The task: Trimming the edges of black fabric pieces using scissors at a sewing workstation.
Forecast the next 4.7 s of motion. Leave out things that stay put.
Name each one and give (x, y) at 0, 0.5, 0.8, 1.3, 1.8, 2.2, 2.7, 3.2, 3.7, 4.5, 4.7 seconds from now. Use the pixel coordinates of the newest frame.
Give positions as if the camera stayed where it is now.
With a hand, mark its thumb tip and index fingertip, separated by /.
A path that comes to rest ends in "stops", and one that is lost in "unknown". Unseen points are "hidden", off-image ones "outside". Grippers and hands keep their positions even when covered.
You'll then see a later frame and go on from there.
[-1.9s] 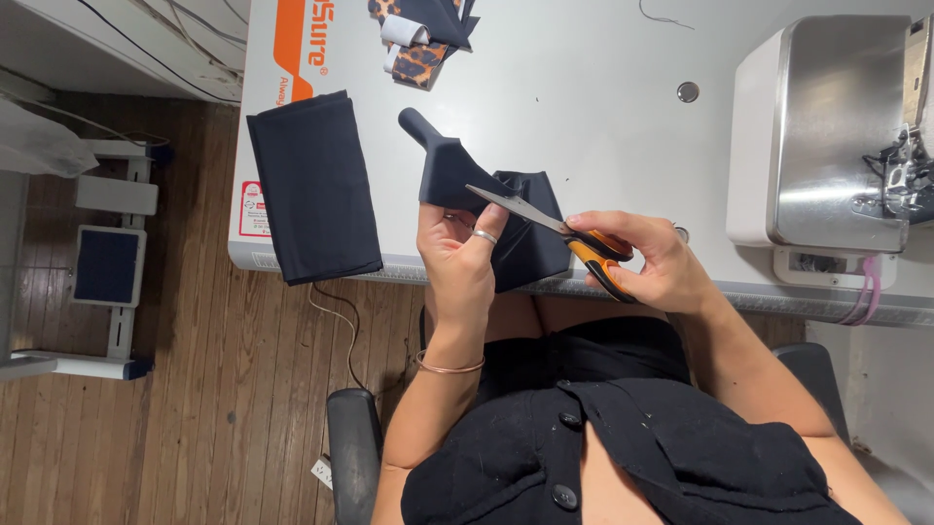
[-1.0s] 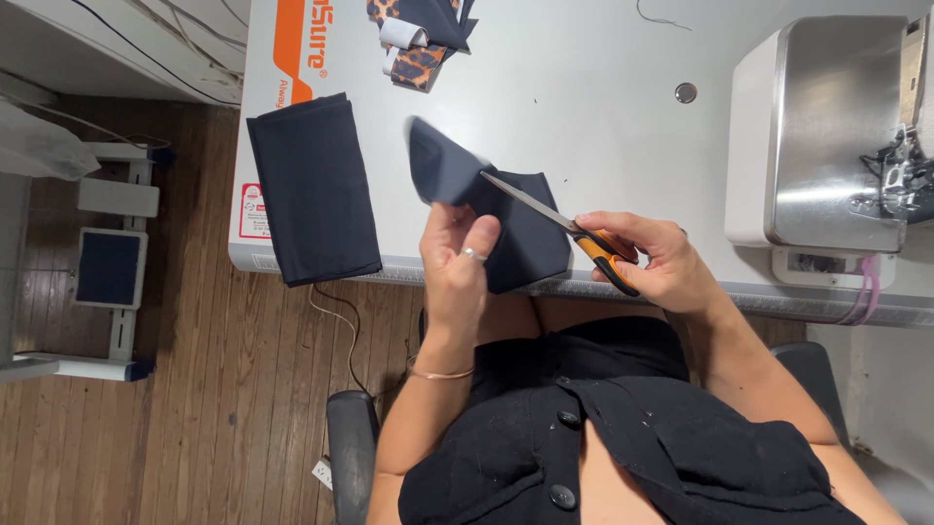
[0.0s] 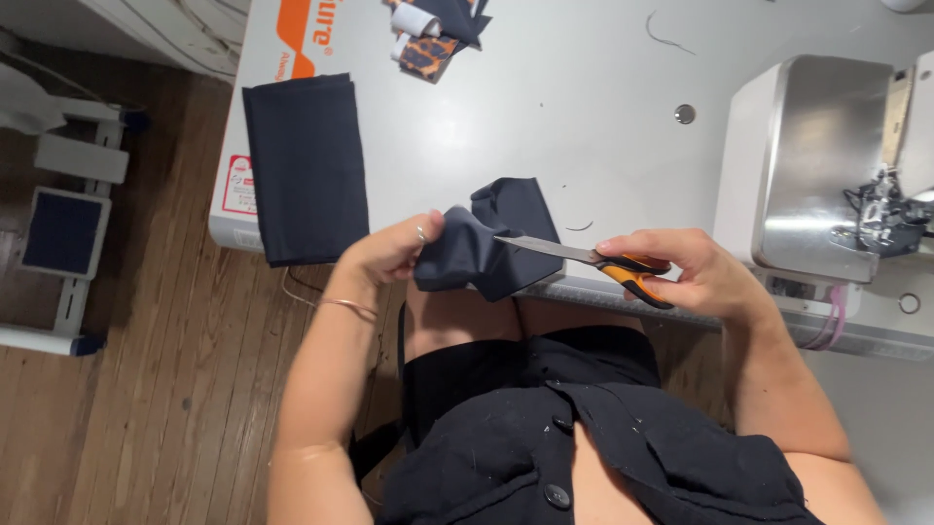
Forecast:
orange-handled scissors: (595, 258) (606, 260) (608, 248) (602, 245) (585, 254) (565, 243) (555, 240) (561, 241) (566, 251) (560, 247) (560, 245)
black underwear-shaped fabric piece: (489, 245) (491, 242) (477, 225) (470, 225) (464, 227) (460, 231) (460, 232) (461, 234) (458, 237) stops
left hand: (443, 204)/(428, 258) (452, 240)/(501, 211) (492, 240)/(461, 149) (484, 231)/(446, 145) (472, 230)/(433, 153) (478, 232)/(426, 160) stops
right hand: (631, 280)/(595, 249) (652, 278)/(615, 253) (659, 270)/(619, 242) (650, 264)/(612, 238) (629, 279)/(592, 246) (602, 272)/(571, 236) (588, 276)/(559, 232) (596, 270)/(563, 232) (600, 291)/(572, 239) (592, 285)/(565, 237) (591, 282)/(566, 237)

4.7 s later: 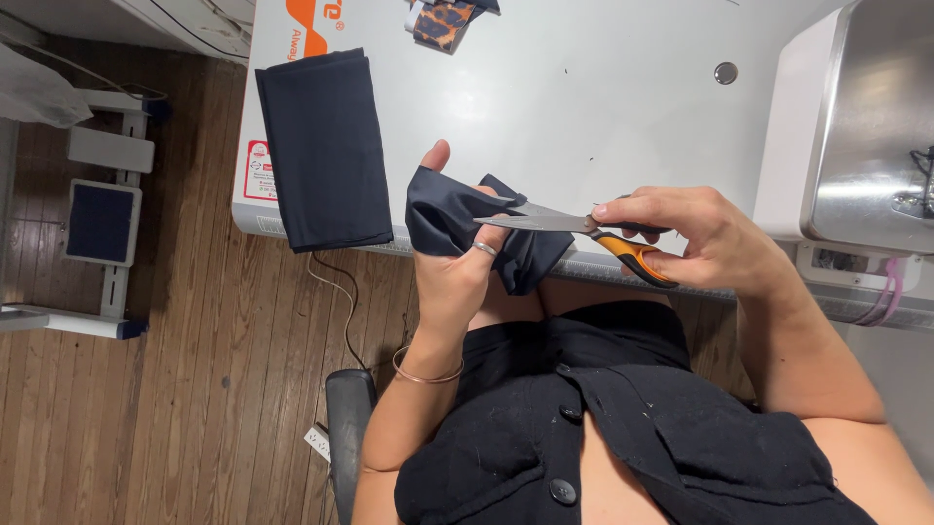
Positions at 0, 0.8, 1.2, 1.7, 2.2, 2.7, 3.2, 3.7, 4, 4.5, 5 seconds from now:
orange-handled scissors: (590, 225) (597, 224) (590, 229) (580, 226) (586, 225) (573, 221) (587, 226) (583, 233) (577, 231) (579, 229) (651, 134)
black underwear-shaped fabric piece: (476, 222) (477, 226) (457, 232) (455, 233) (456, 228) (460, 229) (462, 229) (471, 232) (474, 234) (479, 235) (478, 226)
left hand: (509, 215)/(443, 147) (491, 222)/(450, 158) (480, 214)/(423, 158) (490, 215)/(435, 158) (495, 211)/(441, 154) (509, 214)/(459, 159) (513, 219)/(441, 150) (537, 233)/(449, 152) (542, 236)/(451, 150) (539, 244)/(452, 153) (535, 246)/(470, 136)
right hand: (623, 263)/(596, 216) (646, 243)/(605, 215) (640, 248)/(599, 219) (628, 245)/(586, 216) (634, 246)/(594, 217) (617, 243)/(579, 215) (628, 254)/(593, 216) (609, 277)/(583, 223) (601, 279)/(576, 226) (599, 269)/(578, 219) (630, 183)/(660, 128)

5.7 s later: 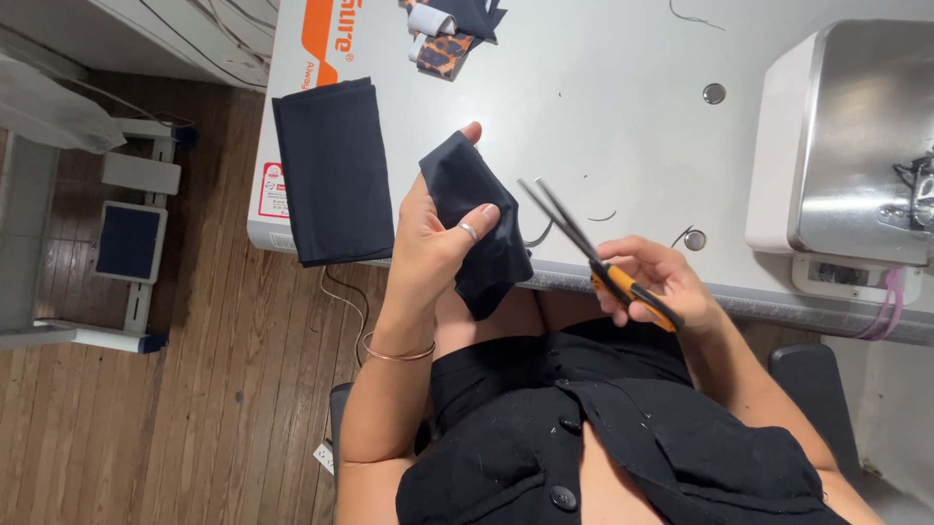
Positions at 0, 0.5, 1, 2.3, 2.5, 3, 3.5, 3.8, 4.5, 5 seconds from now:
orange-handled scissors: (595, 260) (574, 257) (575, 258) (620, 156) (620, 156) (620, 156) (620, 156) (620, 156) (620, 156) (628, 134)
black underwear-shaped fabric piece: (476, 216) (480, 224) (492, 224) (430, 195) (420, 162) (457, 180) (501, 198) (497, 205) (485, 183) (500, 196)
thin black fabric trimming strip: (541, 236) (541, 236) (541, 236) (510, 225) (538, 151) (566, 98) stops
left hand: (491, 206)/(469, 129) (502, 229)/(472, 139) (519, 233)/(480, 138) (427, 143)/(453, 100) (421, 131)/(446, 50) (388, 154)/(370, 64) (460, 251)/(412, 198) (433, 255)/(436, 229) (495, 218)/(505, 214) (524, 209)/(491, 174)
right hand: (631, 317)/(596, 251) (612, 308)/(577, 247) (598, 312)/(574, 250) (532, 220)/(516, 223) (535, 164)/(521, 152) (561, 173)/(538, 144) (566, 84)/(522, 82) (529, 122)/(498, 122) (542, 210)/(543, 205) (654, 189)/(659, 148)

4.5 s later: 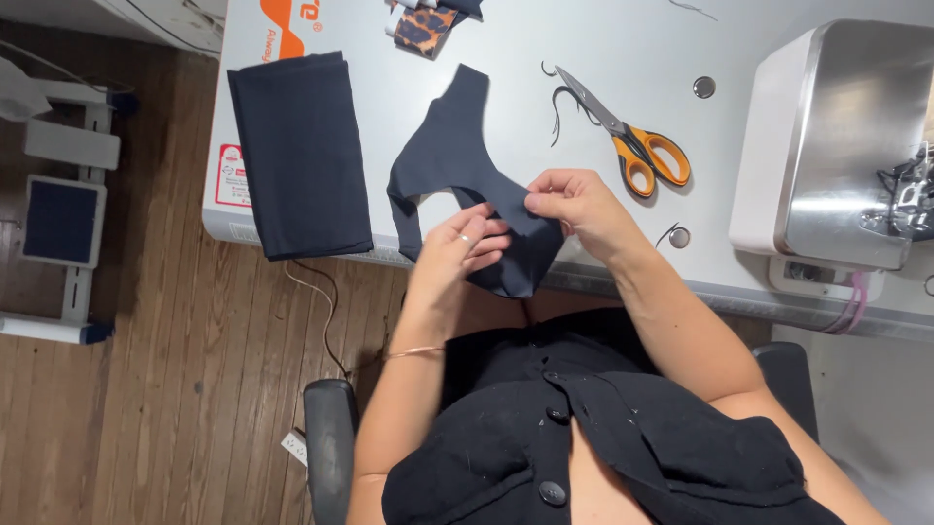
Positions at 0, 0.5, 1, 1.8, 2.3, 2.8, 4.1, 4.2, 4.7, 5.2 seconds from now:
orange-handled scissors: (619, 130) (625, 132) (612, 214) (578, 238) (573, 242) (572, 241) (574, 240) (575, 239) (630, 160) (621, 220)
black underwear-shaped fabric piece: (467, 175) (483, 188) (479, 188) (478, 190) (476, 190) (474, 191) (475, 190) (475, 190) (482, 198) (456, 191)
left hand: (478, 213)/(486, 208) (508, 203)/(472, 165) (496, 195)/(451, 154) (502, 194)/(442, 151) (500, 194)/(442, 154) (498, 194)/(438, 153) (507, 195)/(458, 166) (506, 193)/(457, 164) (474, 181)/(452, 157) (375, 155)/(404, 124)
right hand: (527, 204)/(527, 199) (639, 183)/(646, 142) (625, 250)/(610, 193) (595, 273)/(569, 220) (593, 273)/(566, 223) (592, 270)/(566, 227) (589, 270)/(568, 227) (589, 268)/(568, 227) (621, 204)/(637, 177) (488, 235)/(475, 188)

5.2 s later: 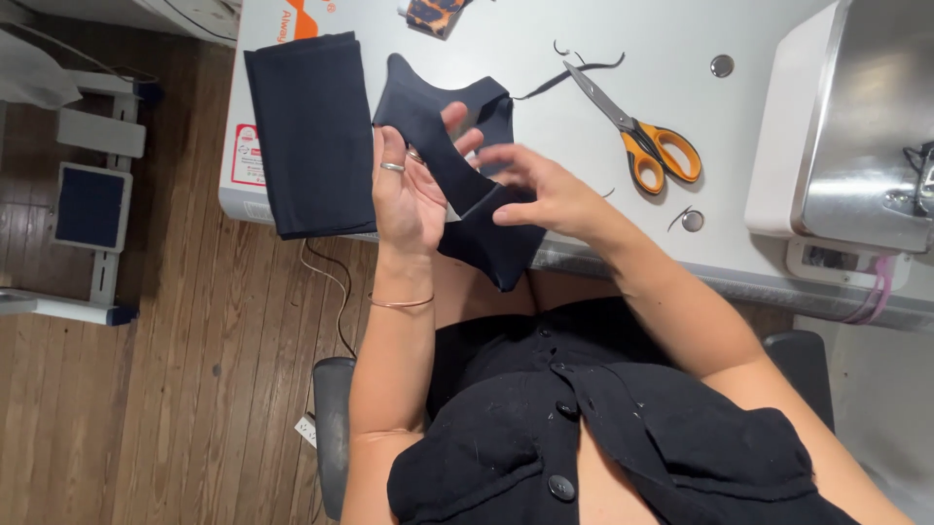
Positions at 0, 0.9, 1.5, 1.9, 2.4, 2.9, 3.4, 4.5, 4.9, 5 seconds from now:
orange-handled scissors: (629, 125) (629, 125) (629, 125) (629, 125) (629, 125) (636, 129) (640, 140) (602, 186) stops
black underwear-shaped fabric piece: (467, 168) (493, 158) (562, 151) (497, 135) (517, 143) (518, 142) (510, 133) (505, 137) stops
left hand: (387, 129)/(416, 100) (424, 234)/(444, 217) (553, 219)/(548, 195) (508, 179)/(518, 147) (445, 129)/(506, 119) (495, 160)/(510, 109) (524, 156)/(513, 146) (528, 182)/(501, 96) stops
right hand: (499, 213)/(487, 168) (543, 116)/(523, 123) (514, 127)/(522, 117) (548, 158)/(517, 141) (579, 181)/(568, 166) (632, 169)/(617, 146) (652, 182)/(662, 151) (632, 225)/(606, 183) stops

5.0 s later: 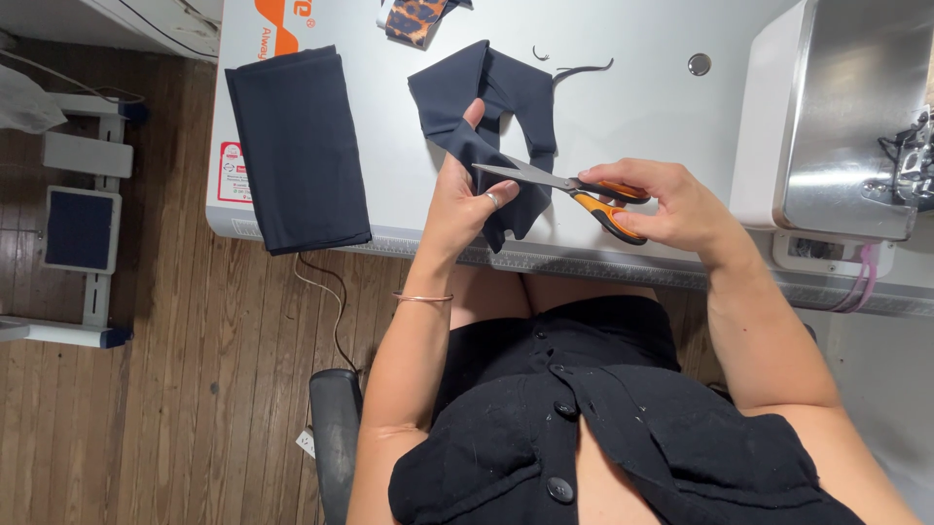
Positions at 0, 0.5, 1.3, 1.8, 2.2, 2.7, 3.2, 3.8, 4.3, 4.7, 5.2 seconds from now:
left hand: (514, 183)/(477, 105) (517, 184)/(473, 105) (493, 160)/(443, 109) (492, 165)/(436, 115) (496, 167)/(438, 116) (501, 172)/(447, 120) (500, 170)/(446, 121) (505, 171)/(449, 118) (501, 169)/(441, 121) (494, 172)/(435, 132) (508, 176)/(444, 132)

